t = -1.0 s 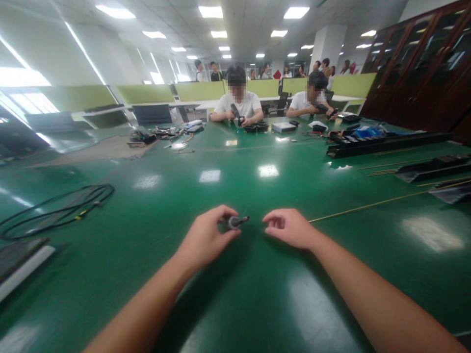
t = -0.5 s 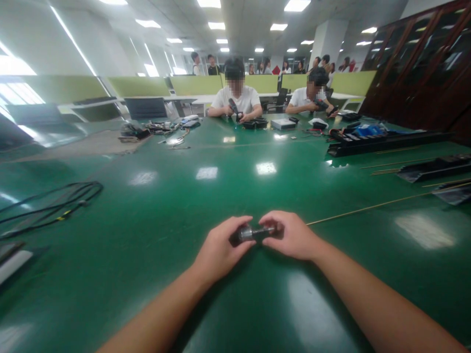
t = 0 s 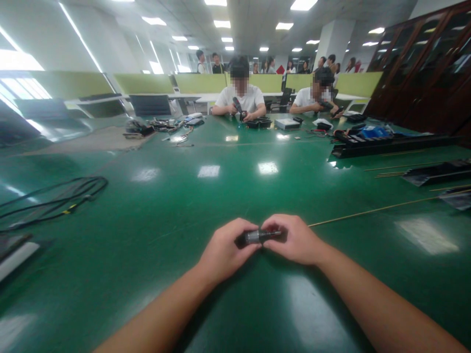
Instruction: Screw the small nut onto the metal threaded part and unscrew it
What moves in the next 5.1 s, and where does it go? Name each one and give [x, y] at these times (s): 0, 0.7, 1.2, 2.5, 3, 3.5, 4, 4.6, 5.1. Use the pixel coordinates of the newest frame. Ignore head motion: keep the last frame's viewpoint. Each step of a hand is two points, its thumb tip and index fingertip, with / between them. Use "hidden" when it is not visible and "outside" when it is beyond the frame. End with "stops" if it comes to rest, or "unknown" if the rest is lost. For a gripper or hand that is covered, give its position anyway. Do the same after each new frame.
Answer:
metal threaded part: [257, 236] [257, 239] [257, 239] [256, 239] [254, 237] [252, 236] [250, 233] stops
small nut: [264, 235] [264, 237] [264, 238] [265, 237] [267, 236] [268, 233] [269, 230] stops
left hand: [257, 244]/[258, 233] [260, 244]/[260, 235] [260, 245]/[260, 236] [258, 245]/[258, 235] [256, 244]/[257, 234] [253, 241]/[254, 231] [252, 240]/[253, 229] [251, 238]/[252, 227] [250, 238]/[251, 226]
right hand: [269, 244]/[262, 235] [265, 242]/[261, 239] [266, 243]/[262, 240] [266, 243]/[265, 239] [268, 242]/[267, 238] [269, 238]/[267, 235] [269, 236]/[268, 233] stops

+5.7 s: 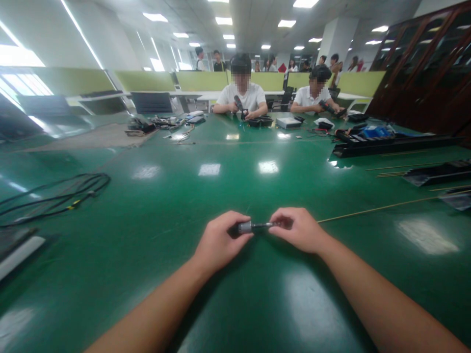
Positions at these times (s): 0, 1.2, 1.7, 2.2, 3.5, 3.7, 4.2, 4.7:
metal threaded part: [249, 227] [160, 232] [109, 265] outside outside outside hidden hidden
left hand: [250, 233]/[251, 223] [190, 234]/[182, 222] unknown

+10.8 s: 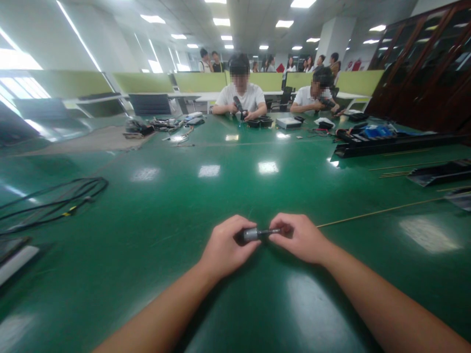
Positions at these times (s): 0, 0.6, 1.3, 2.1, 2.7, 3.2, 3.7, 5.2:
metal threaded part: [255, 234] [254, 234] [253, 232] [244, 224] [167, 222] [102, 267] outside outside
left hand: [258, 240]/[257, 230] [256, 240]/[256, 229] [255, 238]/[255, 228] [249, 231]/[246, 220] [188, 219]/[190, 213] unknown
right hand: [273, 237]/[270, 235] [274, 236]/[272, 234] [275, 235]/[273, 232] [276, 232]/[276, 229] [276, 230]/[276, 227] [275, 230]/[275, 227] [275, 232]/[273, 229] [273, 236]/[272, 237]

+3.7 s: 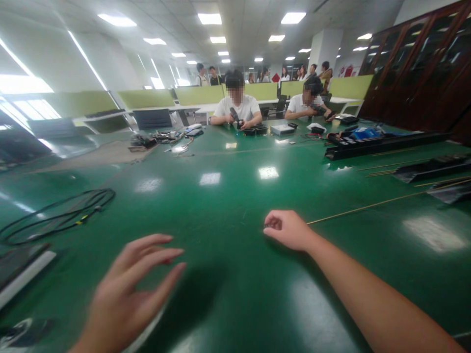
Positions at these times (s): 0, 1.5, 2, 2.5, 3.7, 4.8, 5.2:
metal threaded part: [18, 330] [18, 330] [101, 274] [148, 243] [248, 239] stops

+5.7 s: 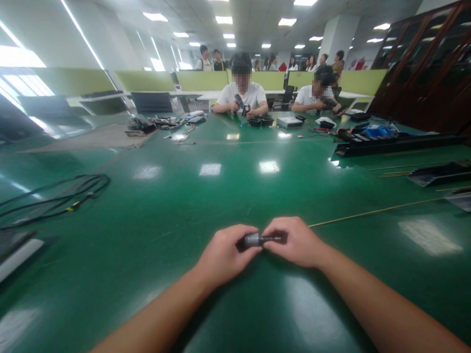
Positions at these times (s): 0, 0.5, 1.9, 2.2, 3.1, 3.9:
metal threaded part: [256, 239] [256, 239] [251, 233] [251, 233] [248, 232] [173, 225]
small nut: [265, 239] [264, 239] [269, 232] [271, 231] [272, 230] hidden
left hand: [258, 248]/[260, 236] [258, 247]/[260, 235] [251, 242]/[253, 228] [251, 241]/[253, 228] [250, 240]/[251, 226] [185, 231]/[182, 219]
right hand: [267, 245]/[263, 242] [266, 246]/[264, 242] [271, 238]/[270, 236] [272, 237]/[271, 235] [273, 235]/[272, 233] [277, 224]/[277, 222]

